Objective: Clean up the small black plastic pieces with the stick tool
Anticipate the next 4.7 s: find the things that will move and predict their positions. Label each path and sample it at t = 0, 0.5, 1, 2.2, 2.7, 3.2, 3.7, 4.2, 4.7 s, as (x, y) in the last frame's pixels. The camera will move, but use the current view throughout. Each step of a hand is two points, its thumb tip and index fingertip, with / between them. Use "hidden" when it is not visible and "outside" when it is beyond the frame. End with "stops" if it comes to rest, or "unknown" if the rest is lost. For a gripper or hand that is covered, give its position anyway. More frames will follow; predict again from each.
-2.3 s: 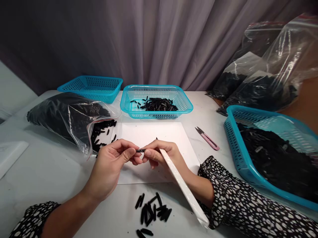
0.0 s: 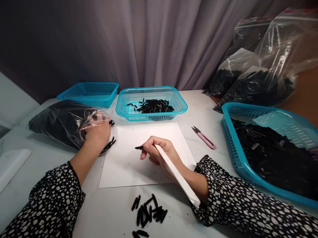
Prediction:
white wrapped stick tool with blade tip: (176, 173) (174, 170) (176, 162) (172, 151) (171, 153) (161, 154) (153, 155) (163, 178) (165, 176)
small black plastic piece: (139, 147) (140, 147) (143, 142) (150, 137) (150, 139) hidden hidden hidden hidden
handful of black plastic pieces: hidden (113, 136) (110, 140) (126, 153) (136, 143) (133, 147) (131, 149) (133, 139) (133, 139)
left hand: (109, 124)/(107, 119) (112, 133)/(113, 134) (110, 128)/(112, 130) (109, 124)/(105, 122) (137, 139)/(135, 138) (135, 144)/(139, 136) (127, 140)/(134, 137) (140, 149)/(143, 151) (141, 149)/(143, 154)
right hand: (142, 143)/(146, 152) (144, 142)/(147, 152) (146, 137)/(150, 148) (152, 132)/(155, 143) (153, 132)/(155, 144) unknown

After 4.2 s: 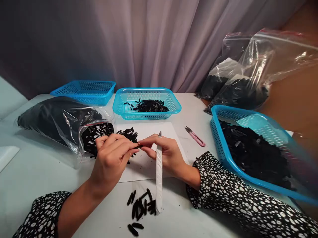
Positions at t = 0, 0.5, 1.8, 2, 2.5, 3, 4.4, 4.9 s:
white wrapped stick tool with blade tip: (159, 172) (162, 170) (191, 145) (185, 160) (186, 168) (184, 166) (190, 176) (190, 175)
right hand: (142, 148)/(138, 145) (144, 149)/(140, 147) (161, 131)/(145, 134) (151, 145)/(146, 139) (145, 159)/(145, 156) (144, 157)/(145, 156) (149, 157)/(149, 161) (147, 158)/(149, 161)

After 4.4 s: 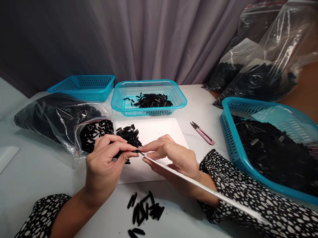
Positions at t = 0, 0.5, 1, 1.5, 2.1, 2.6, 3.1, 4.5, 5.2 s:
white wrapped stick tool with blade tip: (198, 184) (198, 184) (198, 182) (179, 206) (197, 161) (168, 185) (188, 179) (171, 166) (185, 156)
small black plastic piece: (136, 151) (136, 152) (136, 153) (136, 151) (138, 154) (140, 153) (139, 152) (142, 138) (143, 140)
left hand: (134, 146)/(134, 150) (133, 146)/(135, 152) (131, 146)/(134, 153) (133, 148)/(135, 153) (134, 149)/(136, 153) (136, 149)/(137, 157) (135, 147)/(136, 162) (127, 136)/(129, 142) (137, 143)/(131, 151)
right hand: (148, 161)/(148, 166) (146, 162)/(148, 166) (145, 161)/(147, 164) (150, 163)/(146, 172) (151, 141)/(156, 144) (143, 156)/(137, 153) (151, 140)/(152, 154) (144, 139)/(146, 144) (143, 140)/(146, 148)

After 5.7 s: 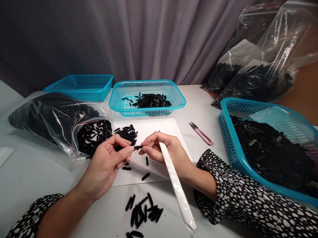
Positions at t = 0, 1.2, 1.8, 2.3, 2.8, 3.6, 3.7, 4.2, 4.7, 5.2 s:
white wrapped stick tool with blade tip: (175, 180) (185, 164) (187, 171) (190, 157) (188, 162) (187, 173) (191, 166) (188, 163) (191, 148) (193, 153)
small black plastic piece: hidden hidden hidden (135, 149) (139, 146) (139, 146) (142, 147) (140, 150) stops
left hand: (137, 145)/(128, 149) (136, 148)/(135, 145) (133, 138)/(134, 147) (138, 145)/(135, 146) (134, 140)/(134, 145) (136, 143)/(136, 136) (138, 145)/(136, 138) (142, 148)/(136, 145) stops
right hand: (142, 149)/(144, 147) (141, 142)/(146, 151) (143, 141)/(140, 142) (147, 137)/(149, 147) (141, 144)/(147, 154) (142, 144)/(143, 146) (146, 143)/(147, 146) (140, 144)/(145, 154) (142, 143)/(151, 156) (144, 144)/(149, 155)

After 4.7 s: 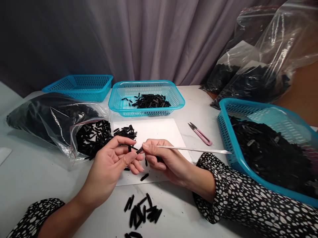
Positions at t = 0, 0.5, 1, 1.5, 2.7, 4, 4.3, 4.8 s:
white wrapped stick tool with blade tip: (190, 149) (192, 153) (180, 208) (191, 159) (196, 158) (190, 159) (192, 154) (193, 159)
small black plastic piece: (140, 151) (140, 151) (127, 207) (127, 205) stops
small black plastic piece: (145, 177) (145, 177) (145, 177) (145, 177) (142, 177) (139, 146) (140, 145) (140, 148)
small black plastic piece: hidden hidden hidden (137, 146) (149, 143) hidden hidden hidden
left hand: (141, 150)/(135, 144) (141, 151)/(134, 144) (131, 140)/(132, 138) (138, 147)/(140, 153) (135, 169)/(144, 180) (133, 144)/(133, 140) (136, 145)/(135, 138) (137, 144)/(135, 140)
right hand: (141, 144)/(150, 157) (143, 145)/(147, 156) (132, 204)/(134, 210) (143, 137)/(144, 152) (150, 135)/(147, 143) (143, 142)/(141, 144) (144, 140)/(149, 151) (142, 146)/(139, 147)

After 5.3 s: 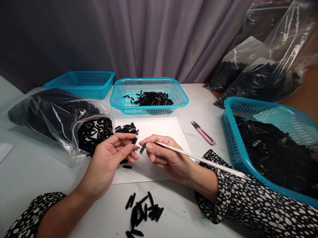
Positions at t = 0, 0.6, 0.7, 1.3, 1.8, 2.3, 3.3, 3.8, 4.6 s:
white wrapped stick tool with blade tip: (198, 159) (191, 184) (190, 169) (198, 159) (199, 153) (186, 159) (192, 158) (187, 157) (191, 156)
small black plastic piece: hidden (136, 147) (138, 146) (141, 145) (150, 144) hidden hidden hidden hidden
left hand: (137, 143)/(136, 137) (135, 146)/(129, 130) (135, 149)/(129, 130) (126, 161)/(127, 169) (133, 145)/(132, 148) (139, 148)/(134, 141) (128, 147)/(132, 147) (136, 143)/(135, 145) (126, 150)/(128, 150)
right hand: (145, 144)/(140, 145) (140, 147)/(142, 156) (142, 139)/(144, 149) (144, 139)/(139, 143) (149, 137)/(146, 145) (141, 142)/(143, 150) (144, 145)/(141, 145) (142, 141)/(143, 149) (143, 145)/(140, 144)

